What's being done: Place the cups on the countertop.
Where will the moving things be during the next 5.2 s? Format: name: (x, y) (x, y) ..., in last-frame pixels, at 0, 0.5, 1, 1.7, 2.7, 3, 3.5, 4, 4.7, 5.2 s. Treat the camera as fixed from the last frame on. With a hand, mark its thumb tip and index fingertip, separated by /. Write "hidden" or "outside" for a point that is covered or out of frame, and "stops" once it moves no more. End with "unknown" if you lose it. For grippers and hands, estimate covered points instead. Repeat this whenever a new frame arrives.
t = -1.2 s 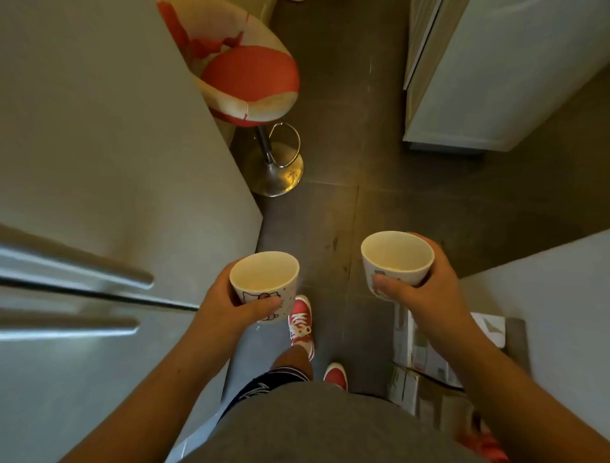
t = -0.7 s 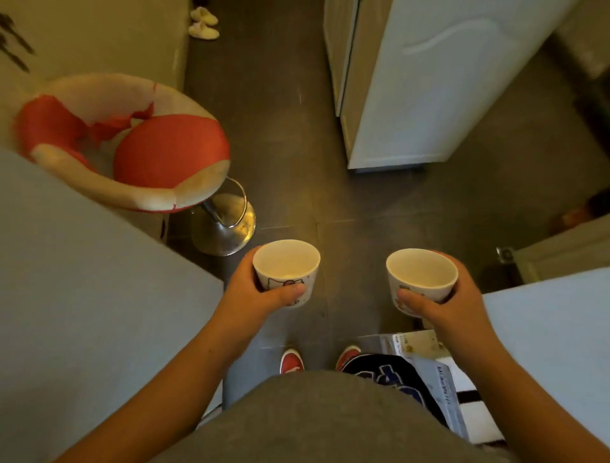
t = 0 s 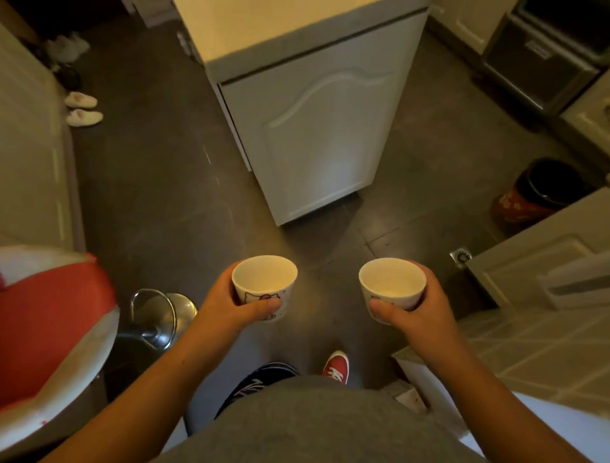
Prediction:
white cup with Hello Kitty print: (265, 284) (315, 145) (455, 81) (484, 42) outside outside outside outside outside outside
white cup with small print: (392, 287) (417, 153) (526, 148) (583, 32) outside outside outside outside outside outside
left hand: (275, 305)/(260, 263) (322, 147)/(314, 127) (467, 81)/(465, 63) (502, 33)/(489, 29) outside outside outside outside outside outside
right hand: (374, 309)/(398, 261) (396, 163)/(428, 136) (495, 156)/(539, 135) (558, 45)/(597, 17) outside outside outside outside outside outside

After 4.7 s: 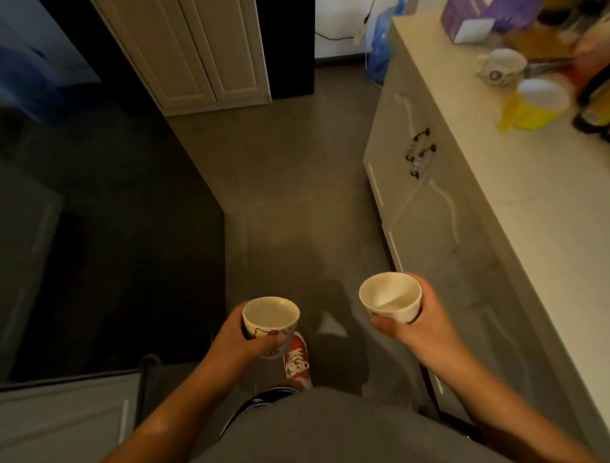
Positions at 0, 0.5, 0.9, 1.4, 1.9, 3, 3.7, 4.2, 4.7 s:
white cup with Hello Kitty print: (271, 324) (324, 185) (350, 125) (341, 82) (406, 53) (465, 73) (463, 71) (458, 78) (458, 78)
white cup with small print: (391, 299) (432, 217) (442, 138) (415, 77) (453, 74) (512, 66) (501, 82) (489, 102) (492, 100)
left hand: (284, 338)/(266, 303) (333, 190)/(323, 166) (359, 127)/(352, 106) (347, 79)/(344, 68) (404, 47)/(416, 36) (463, 71)/(482, 56) (456, 70)/(481, 53) (438, 76)/(452, 64) (433, 82)/(448, 68)
right hand: (371, 326)/(392, 277) (415, 231)/(437, 205) (429, 148)/(445, 131) (398, 87)/(421, 67) (430, 77)/(470, 68) (489, 58)/(531, 71) (472, 81)/(522, 79) (464, 93)/(508, 107) (470, 90)/(512, 107)

